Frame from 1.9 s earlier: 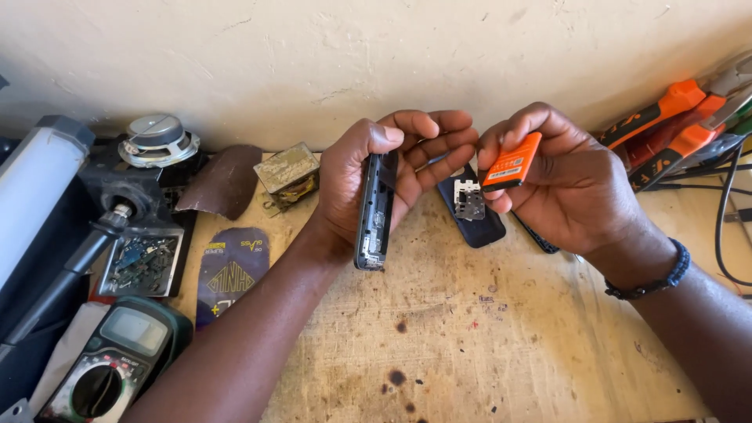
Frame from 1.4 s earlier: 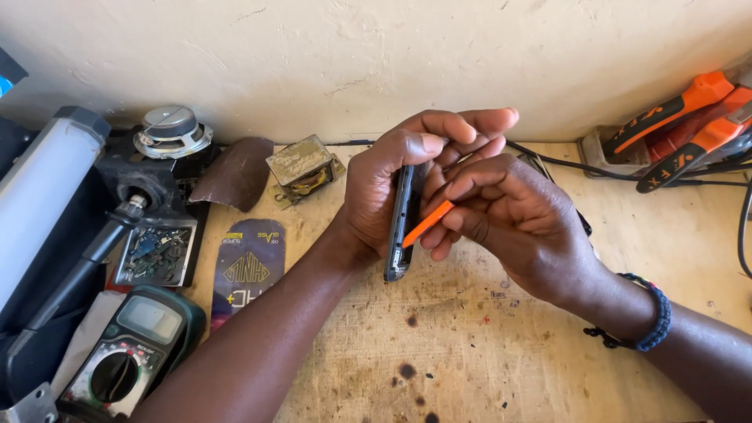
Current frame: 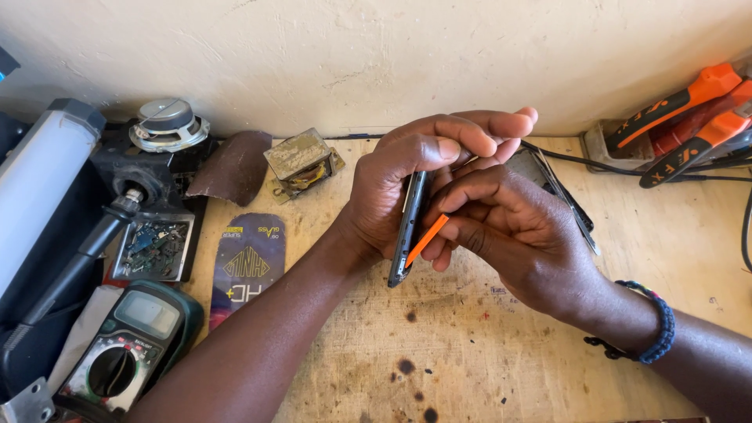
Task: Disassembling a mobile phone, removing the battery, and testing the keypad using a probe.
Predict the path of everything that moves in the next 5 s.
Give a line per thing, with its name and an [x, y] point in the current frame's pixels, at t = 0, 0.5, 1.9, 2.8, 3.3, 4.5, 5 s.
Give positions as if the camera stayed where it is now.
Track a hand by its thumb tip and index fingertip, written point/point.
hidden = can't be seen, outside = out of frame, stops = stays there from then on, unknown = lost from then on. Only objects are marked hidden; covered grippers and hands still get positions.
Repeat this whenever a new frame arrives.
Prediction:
black mobile phone with exposed keypad board: [408, 226] [406, 227] [425, 205] [439, 166] [434, 167] [430, 160] [432, 159]
metal tweezers: [566, 201] [566, 201] [566, 201] [566, 201] [586, 211] [563, 134] [566, 142]
left hand: [445, 161]/[482, 156] [443, 160]/[483, 158] [468, 137]/[479, 126] [431, 193]/[440, 172] [432, 194]/[440, 162] [426, 185]/[439, 156] [430, 182]/[441, 156]
right hand: [448, 231]/[442, 208] [448, 234]/[443, 210] [434, 243]/[436, 217] [546, 161]/[566, 174] [572, 181]/[555, 171] [556, 130]/[521, 135] [528, 144]/[525, 140]

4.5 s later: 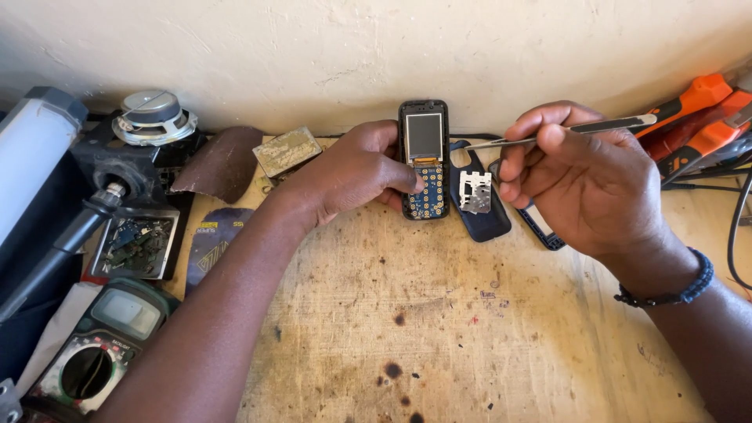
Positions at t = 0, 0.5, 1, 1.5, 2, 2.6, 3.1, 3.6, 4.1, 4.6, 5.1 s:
metal tweezers: [562, 132] [568, 138] [538, 189] [523, 206] [530, 196] [524, 195] [521, 195] [518, 197] [523, 181] stops
left hand: [419, 185]/[433, 156] [423, 182]/[435, 156] [426, 179]/[430, 159] [423, 177]/[431, 154] [424, 177]/[430, 159] [421, 181]/[432, 161] [424, 180]/[433, 159] [421, 179]/[438, 153] [421, 178]/[434, 153] [424, 179]/[423, 165] [423, 182]/[420, 167]
right hand: [551, 132]/[516, 137] [522, 146]/[520, 142] [479, 193]/[481, 190] [468, 208]/[476, 220] [471, 195]/[482, 206] [468, 197]/[475, 204] [468, 192]/[473, 200] [461, 197]/[473, 195] [467, 177]/[471, 180] [467, 177]/[476, 182] [464, 180]/[474, 186]

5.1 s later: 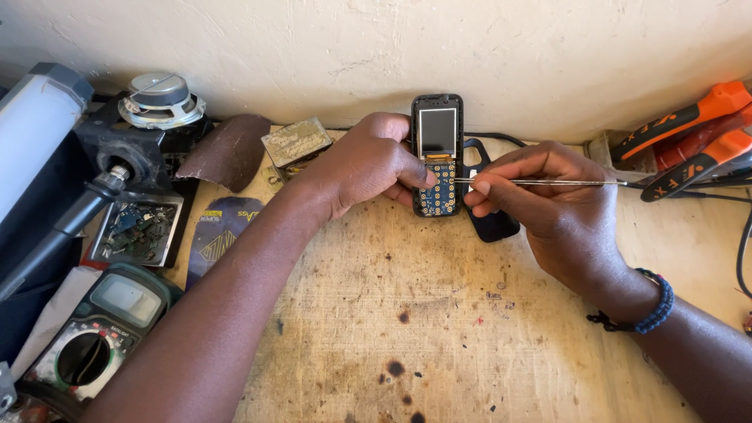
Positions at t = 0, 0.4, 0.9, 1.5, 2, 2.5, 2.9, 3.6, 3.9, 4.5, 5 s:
black mobile phone with exposed keypad board: [437, 155] [436, 155] [436, 157] [436, 157] [437, 156] [436, 157] [443, 158] [435, 156] [437, 158] [443, 177] [439, 185]
metal tweezers: [541, 181] [538, 181] [538, 183] [537, 184] [537, 184] [537, 184] [564, 182] [530, 177] [534, 171] [542, 183] [540, 182]
white keypad dome sheet: [474, 177] [474, 177] [474, 177] [474, 177] [474, 177] [474, 177] [474, 177] [489, 191] [501, 192] [519, 196] [517, 200]
left hand: [434, 179]/[431, 164] [433, 177]/[432, 160] [431, 176]/[435, 157] [431, 178]/[437, 156] [431, 177]/[438, 155] [431, 179]/[441, 157] [437, 185]/[448, 154] [436, 176]/[449, 143] [437, 179]/[450, 148] [441, 198]/[455, 173] [434, 211]/[453, 131]
right hand: [477, 179]/[487, 185] [477, 178]/[489, 186] [476, 181]/[487, 187] [475, 181]/[488, 189] [476, 181]/[488, 186] [476, 182]/[489, 188] [501, 176]/[510, 180] [498, 167]/[483, 160] [500, 168]/[496, 163] [502, 170]/[496, 164] [499, 171]/[490, 160]

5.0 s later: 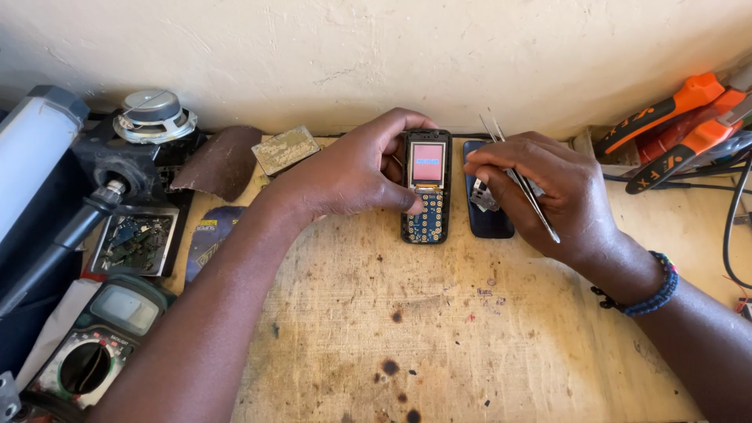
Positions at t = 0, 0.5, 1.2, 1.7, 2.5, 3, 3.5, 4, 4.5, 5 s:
black mobile phone with exposed keypad board: [427, 186] [432, 171] [429, 164] stops
metal tweezers: [521, 179] [517, 183] [516, 187] [526, 212] [503, 230] [509, 214] [507, 216] [497, 228] [494, 242] [495, 240]
left hand: [422, 212]/[438, 133] [428, 199]/[444, 138] [415, 94]/[453, 128] [377, 74]/[454, 129] [371, 76]/[452, 121] stops
right hand: [480, 170]/[472, 160] [478, 172]/[467, 162] [475, 174]/[462, 146] [463, 191]/[471, 179] [453, 214]/[464, 211] [458, 200]/[470, 194] [459, 203]/[468, 195] [452, 216]/[450, 205] [442, 215]/[438, 202] [442, 213]/[438, 198]

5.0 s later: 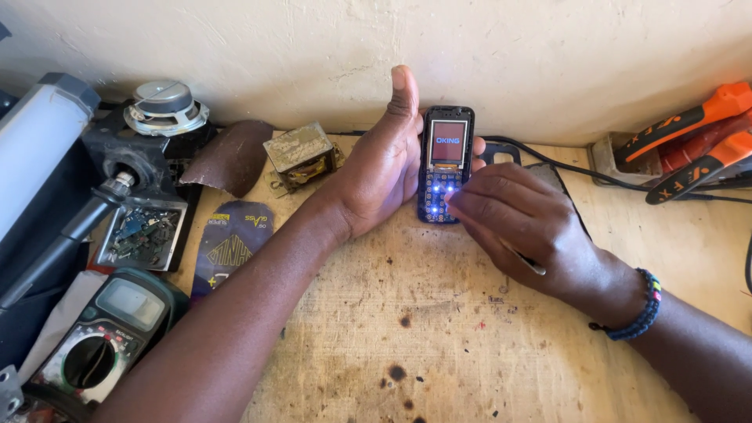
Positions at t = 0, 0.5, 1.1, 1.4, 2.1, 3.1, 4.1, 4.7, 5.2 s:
metal tweezers: [511, 248] [510, 247] [506, 246] [506, 243] [545, 215] [571, 193] [511, 230] [502, 226] [499, 228]
right hand: [457, 218]/[453, 202] [457, 214]/[453, 201] [456, 216]/[447, 198] [456, 214]/[450, 200] [501, 183]/[501, 187] [524, 162]/[524, 169] [470, 220]/[475, 197] [450, 208]/[457, 198] [448, 207]/[456, 200]

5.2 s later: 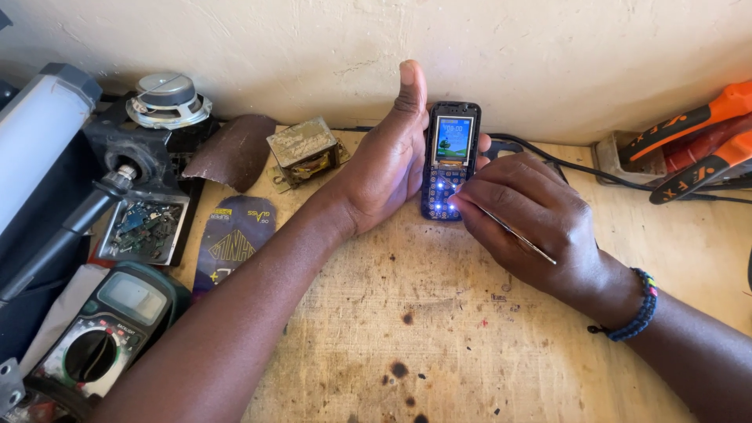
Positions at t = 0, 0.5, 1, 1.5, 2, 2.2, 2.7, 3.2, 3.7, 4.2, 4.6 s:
metal tweezers: [504, 226] [502, 225] [501, 228] [501, 227] [502, 227] [501, 227] [518, 230] [507, 230] [506, 232] [512, 232] [516, 230]
right hand: [452, 204]/[461, 197] [454, 206]/[459, 197] [451, 206]/[459, 200] [452, 206]/[460, 200] [451, 204]/[459, 200] [457, 204]/[465, 202] [465, 204]/[474, 200] [456, 209]/[465, 205] [457, 213]/[468, 209] [464, 210]/[474, 206] [467, 208]/[477, 205]

